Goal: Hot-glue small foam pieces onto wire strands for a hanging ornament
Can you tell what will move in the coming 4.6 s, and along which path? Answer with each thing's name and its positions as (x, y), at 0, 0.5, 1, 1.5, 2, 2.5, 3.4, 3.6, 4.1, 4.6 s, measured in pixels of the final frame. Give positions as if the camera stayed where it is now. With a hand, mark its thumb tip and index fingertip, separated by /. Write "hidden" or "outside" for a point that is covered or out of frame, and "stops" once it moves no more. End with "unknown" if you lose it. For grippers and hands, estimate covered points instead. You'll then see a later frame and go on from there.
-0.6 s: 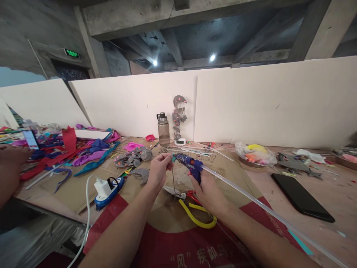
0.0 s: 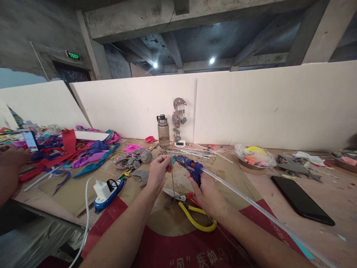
blue hot glue gun: (191, 166) (192, 167) (193, 166) (192, 167) (192, 168) (192, 167) (197, 172) (200, 173) (209, 176) (209, 176)
small teal foam piece on a strand: (173, 160) (174, 161) (174, 161) (174, 161) (173, 161) (174, 162) (179, 164) (182, 166) (181, 165) (184, 168)
left hand: (173, 157)/(172, 160) (174, 157)/(172, 162) (174, 158)/(172, 161) (173, 157)/(172, 162) (173, 157)/(171, 161) (174, 157)/(172, 162) (178, 165)/(179, 167) (178, 166)/(180, 163) (178, 165)/(180, 164) (182, 171)/(184, 167)
right hand: (191, 175)/(190, 167) (191, 175)/(190, 167) (191, 175)/(191, 166) (191, 175)/(189, 167) (190, 176)/(189, 168) (190, 176)/(189, 169) (202, 170)/(205, 172) (189, 167)/(191, 168) (181, 168)/(183, 168) (186, 169)/(185, 169)

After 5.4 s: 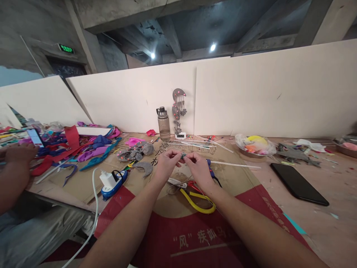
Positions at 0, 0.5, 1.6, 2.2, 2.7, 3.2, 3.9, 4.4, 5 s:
small teal foam piece on a strand: (183, 157) (183, 158) (185, 159) (186, 159) (186, 158) (187, 157) (184, 157) (186, 158) (160, 146)
left hand: (182, 154)/(181, 157) (183, 155)/(182, 157) (186, 156)/(185, 159) (186, 155)/(185, 157) (187, 155)/(186, 157) (186, 156)/(186, 156) (185, 155)/(182, 157) (187, 156)/(185, 157) (159, 145)/(158, 145)

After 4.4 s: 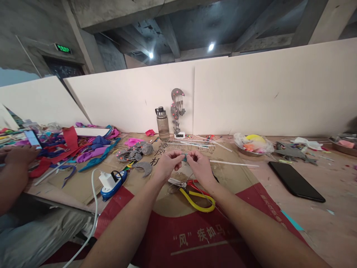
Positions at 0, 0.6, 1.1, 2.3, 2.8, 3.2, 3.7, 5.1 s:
blue hot glue gun: (209, 162) (209, 162) (209, 162) (200, 145) (197, 146) (192, 150) (190, 152) (189, 153)
small teal foam piece on a strand: (185, 158) (159, 146) (149, 146) (171, 147) stops
left hand: (186, 155)/(184, 157) (158, 145)/(157, 145) (148, 143)/(146, 146) (171, 146)/(169, 148) stops
right hand: (187, 156)/(188, 159) (187, 151)/(187, 156) (181, 158)/(178, 163) (199, 154)/(199, 152) (194, 157)/(198, 147) (192, 160)/(193, 152) stops

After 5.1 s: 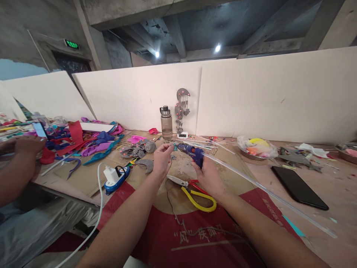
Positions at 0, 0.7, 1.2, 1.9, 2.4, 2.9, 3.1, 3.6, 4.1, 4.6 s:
blue hot glue gun: (193, 153) (200, 160) (208, 163) stops
small teal foam piece on a strand: (175, 148) (177, 147) (180, 150) (181, 151) (182, 153) (186, 156) (184, 157) (183, 155) (185, 156) (182, 153)
left hand: (175, 146)/(173, 147) (176, 147)/(175, 147) (178, 149)/(179, 149) (180, 148)/(178, 150) (183, 151)/(181, 153) (188, 154)/(186, 154) (186, 156)/(184, 156) (183, 154)/(182, 154) (188, 156)/(185, 157) (184, 152)/(181, 154)
right hand: (194, 161)/(194, 152) (202, 162)/(206, 164) (180, 152)/(186, 148) (183, 150)/(186, 154) (185, 152)/(185, 153) (189, 154)/(188, 155) (187, 155)/(187, 157) stops

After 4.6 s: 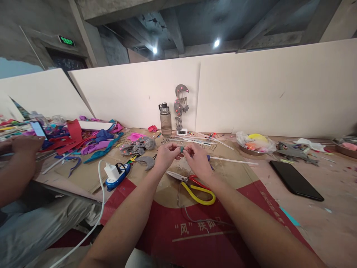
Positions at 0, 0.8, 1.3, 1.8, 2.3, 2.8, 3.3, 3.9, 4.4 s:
blue hot glue gun: (208, 158) (208, 158) (208, 158) (202, 155) (203, 144) (194, 146) stops
small teal foam piece on a strand: (182, 149) (184, 150) (173, 139) stops
left hand: (183, 148)/(180, 150) (184, 149)/(182, 151) (172, 140)/(171, 141) (174, 141)/(173, 142) (172, 141)/(170, 144) (173, 141)/(172, 143) stops
right hand: (186, 152)/(185, 151) (187, 150)/(188, 152) (194, 153)/(194, 159) (204, 161)/(206, 162) (201, 153)/(202, 152) (194, 156)/(193, 152) stops

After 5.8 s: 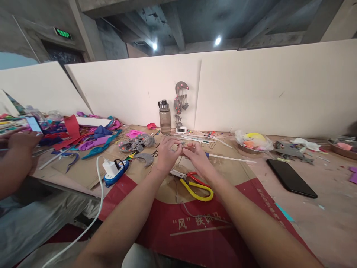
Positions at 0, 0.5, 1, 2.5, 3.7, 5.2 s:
blue hot glue gun: (206, 156) hidden hidden hidden hidden (204, 137)
small teal foam piece on a strand: (182, 145) (185, 146) (185, 148) (188, 153) (188, 152) (173, 137)
left hand: (181, 146)/(182, 146) (184, 145)/(183, 148) (185, 147)/(184, 148) (185, 156)/(190, 157) (188, 152)/(187, 154) (173, 138)/(171, 140)
right hand: (186, 148)/(190, 146) (188, 147)/(189, 150) (188, 146)/(191, 151) (191, 154)/(190, 155) (193, 152)/(191, 154) (201, 147)/(202, 145)

